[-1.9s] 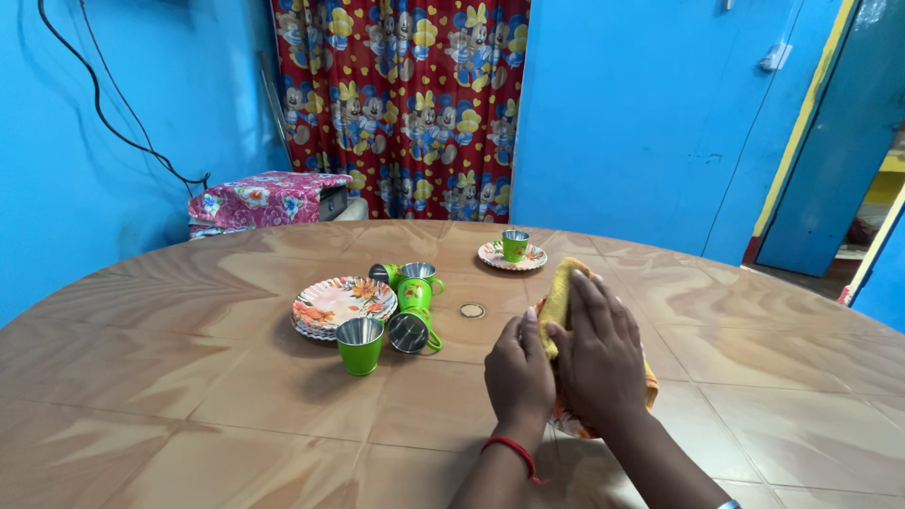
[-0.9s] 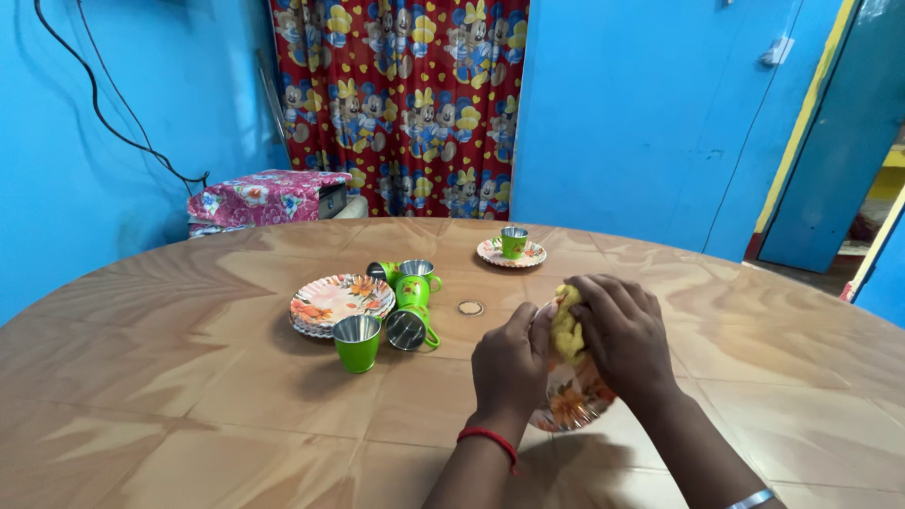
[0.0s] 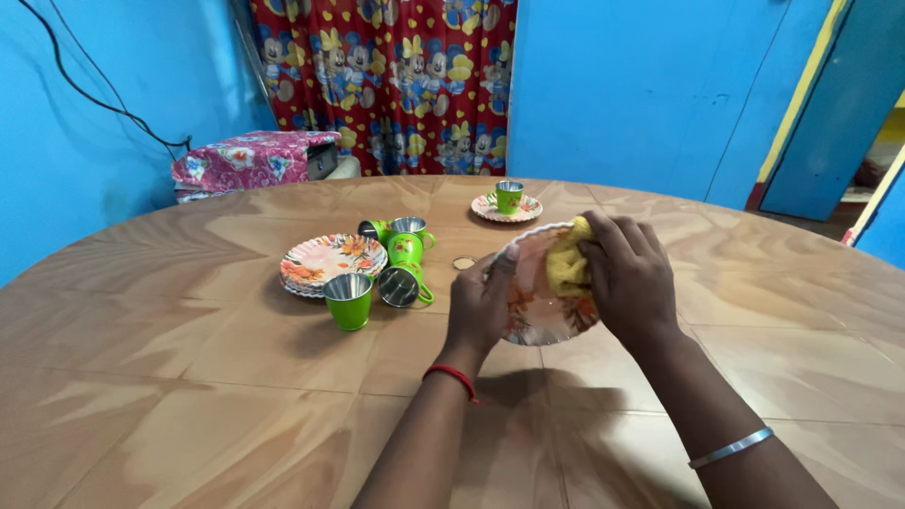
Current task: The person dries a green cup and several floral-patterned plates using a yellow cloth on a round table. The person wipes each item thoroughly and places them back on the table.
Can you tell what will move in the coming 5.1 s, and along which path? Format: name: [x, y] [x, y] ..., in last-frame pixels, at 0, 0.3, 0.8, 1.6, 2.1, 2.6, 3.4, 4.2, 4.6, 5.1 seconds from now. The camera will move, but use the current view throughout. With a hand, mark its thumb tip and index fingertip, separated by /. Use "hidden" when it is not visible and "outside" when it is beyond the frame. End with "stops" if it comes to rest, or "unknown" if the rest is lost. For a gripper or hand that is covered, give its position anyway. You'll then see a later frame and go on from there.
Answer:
floral-patterned plate: [542, 284] [540, 280] [520, 274] [514, 235] [482, 198] [463, 212] [510, 255] [474, 253] [522, 243] [493, 232]
yellow cloth: [568, 263] [576, 276] [522, 284] [490, 260] [460, 238] [471, 243] [477, 270] [495, 217] [474, 282] [466, 259]
left hand: [513, 249]/[520, 260] [496, 242]/[502, 256] [454, 250]/[485, 262] [427, 194]/[467, 225] [388, 148]/[429, 183] [372, 165]/[411, 204] [418, 210]/[454, 228] [401, 196]/[431, 232] [409, 195]/[458, 216] [385, 193]/[430, 232]
right hand: [589, 247]/[588, 215] [589, 239]/[598, 219] [537, 298]/[538, 257] [490, 291]/[489, 233] [475, 260]/[446, 217] [477, 255]/[458, 216] [484, 283]/[460, 240] [512, 223]/[481, 188] [478, 264]/[440, 233] [456, 302]/[460, 234]

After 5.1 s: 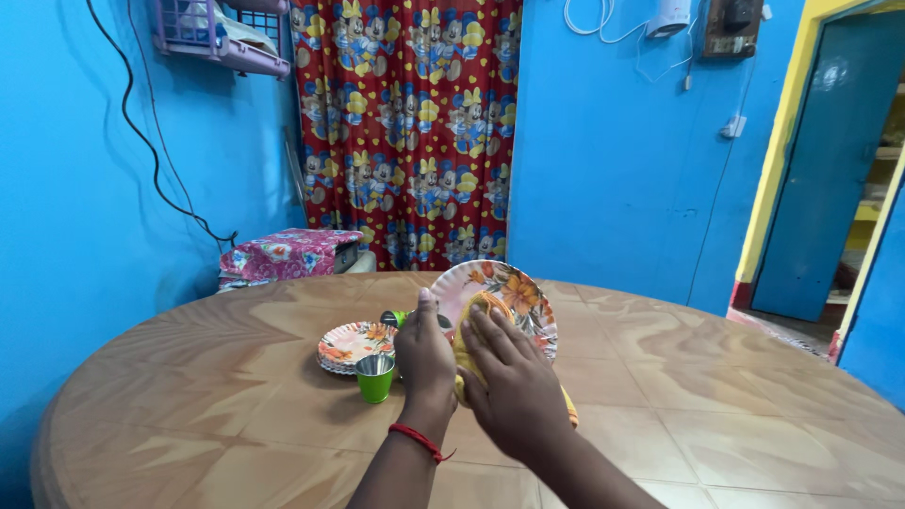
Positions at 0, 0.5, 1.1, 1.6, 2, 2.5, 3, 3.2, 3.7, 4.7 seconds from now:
floral-patterned plate: [493, 324] [511, 330] [506, 314] [485, 304] [498, 344] [507, 358] [477, 332] [482, 335] [488, 341] [486, 323]
yellow cloth: [475, 344] [487, 362] [481, 346] [487, 329] [519, 326] [510, 316] [467, 381] [489, 372] [509, 374] [490, 362]
left hand: [419, 295]/[448, 323] [440, 296]/[459, 311] [429, 281]/[460, 299] [417, 274]/[447, 304] [445, 295]/[466, 319] [457, 305]/[475, 336] [406, 311]/[432, 327] [424, 315]/[443, 340] [445, 322]/[450, 329] [444, 323]/[428, 322]
right hand: [467, 374]/[471, 325] [468, 365]/[457, 330] [481, 353]/[461, 329] [502, 341]/[483, 319] [534, 327]/[512, 306] [512, 327]/[503, 295] [470, 424]/[463, 371] [513, 395]/[485, 366] [533, 392]/[502, 366] [514, 387]/[489, 360]

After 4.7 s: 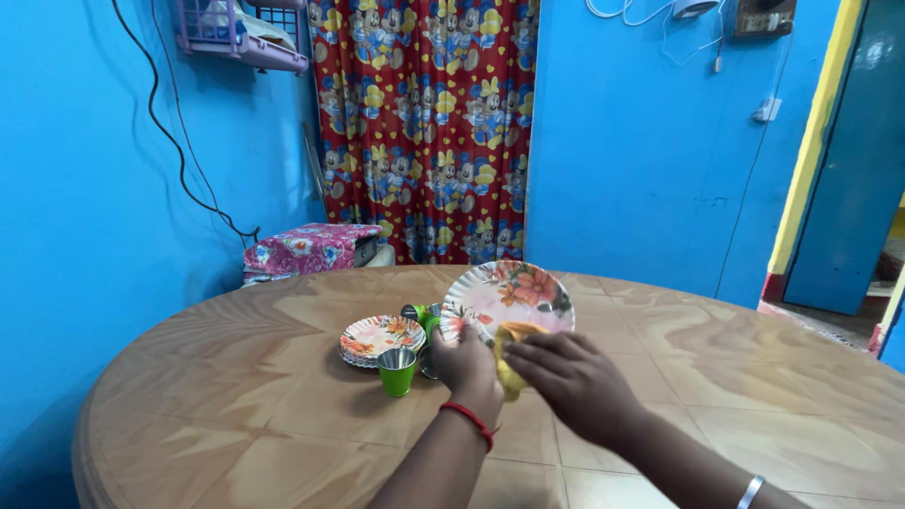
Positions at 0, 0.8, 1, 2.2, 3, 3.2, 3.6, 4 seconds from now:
floral-patterned plate: [508, 317] [510, 352] [541, 342] [521, 312] [529, 302] [516, 279] [559, 293] [601, 286]
yellow cloth: [512, 356] [537, 382] [584, 332] [519, 346] [554, 314] [525, 300] [571, 290] [605, 350]
left hand: [465, 316]/[449, 315] [476, 318]/[496, 328] [496, 292]/[535, 315] [475, 288]/[496, 288] [496, 257]/[509, 282] [482, 251]/[502, 273] [563, 267]/[553, 289] [590, 303]/[586, 314]
right hand: [536, 381]/[510, 354] [561, 385]/[542, 353] [594, 298]/[589, 283] [514, 321]/[515, 286] [573, 258]/[559, 277] [532, 294]/[540, 262] [576, 229]/[553, 245] [577, 263]/[550, 262]

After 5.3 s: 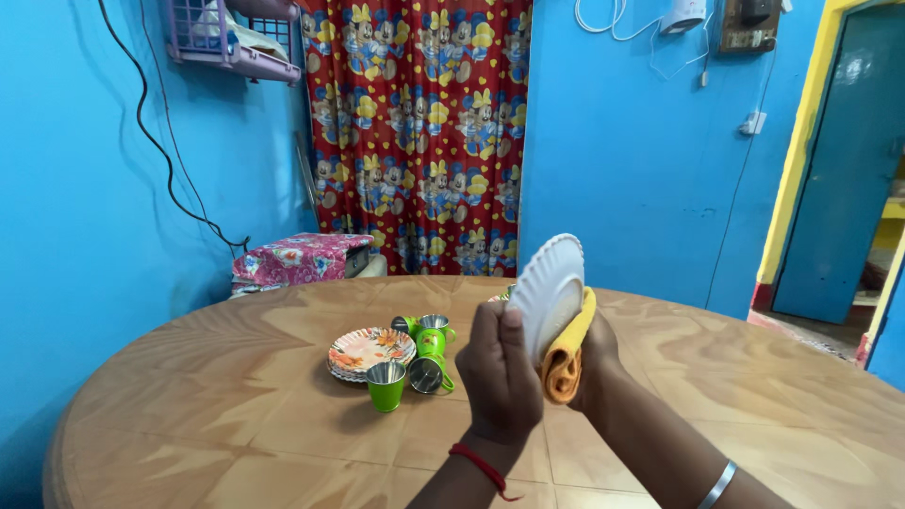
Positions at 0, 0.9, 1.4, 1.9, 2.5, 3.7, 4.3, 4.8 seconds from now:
floral-patterned plate: [547, 304] [535, 326] [498, 307] [511, 319] hidden [509, 386] [512, 404] [512, 400]
yellow cloth: [568, 348] [575, 329] [517, 329] [553, 356] [533, 295] [538, 437] [483, 412] [484, 432]
left hand: [508, 313]/[518, 321] [494, 286]/[504, 309] [452, 307]/[475, 317] [455, 296]/[476, 315] [479, 291]/[511, 321] [454, 373]/[491, 366] [440, 394]/[462, 384] [442, 389]/[467, 384]
right hand: [586, 292]/[546, 296] [590, 258]/[567, 279] [509, 355]/[520, 314] [568, 322]/[567, 290] [518, 303]/[513, 275] [523, 407]/[516, 385] [481, 453]/[473, 428] [494, 457]/[477, 442]

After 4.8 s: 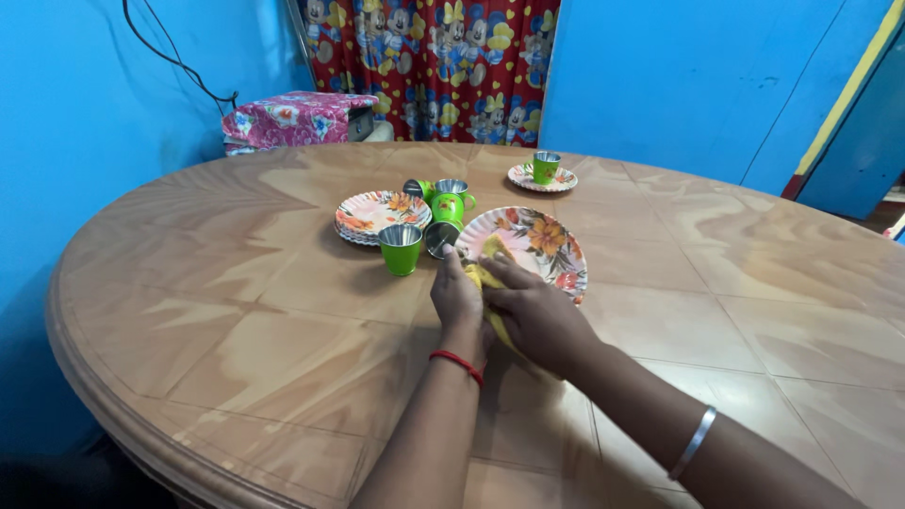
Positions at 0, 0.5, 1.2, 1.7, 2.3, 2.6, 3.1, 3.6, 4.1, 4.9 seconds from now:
floral-patterned plate: [520, 263] [525, 263] [521, 272] [523, 274] [525, 286] [525, 268] [531, 273] [541, 257] [524, 269] [512, 247]
yellow cloth: [492, 290] [511, 302] [566, 262] [528, 217] [530, 245] [509, 272] [520, 267] [517, 265] [563, 310] [531, 284]
right hand: [501, 314]/[483, 299] [517, 330]/[498, 307] [582, 295]/[559, 276] [537, 251]/[519, 226] [537, 280]/[519, 253] [523, 310]/[499, 283] [533, 305]/[512, 278] [519, 315]/[503, 288] [558, 319]/[560, 284] [527, 328]/[514, 299]

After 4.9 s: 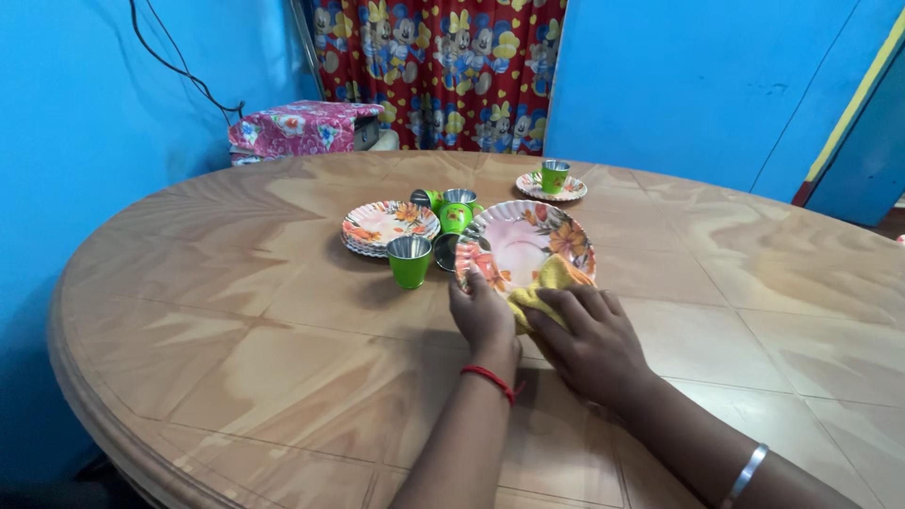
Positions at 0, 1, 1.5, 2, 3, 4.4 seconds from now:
yellow cloth: [546, 294] [573, 293] [579, 286] [575, 283] [552, 305] [531, 306]
left hand: [471, 269]/[476, 265] [485, 266]/[481, 249] [489, 271]/[490, 256] [491, 264]/[499, 252] [490, 264]/[489, 246] [480, 264]/[498, 248]
right hand: [540, 339]/[528, 309] [576, 320]/[559, 297] [589, 310]/[573, 287] [582, 311]/[568, 289] [561, 337]/[544, 306] [537, 344]/[523, 310]

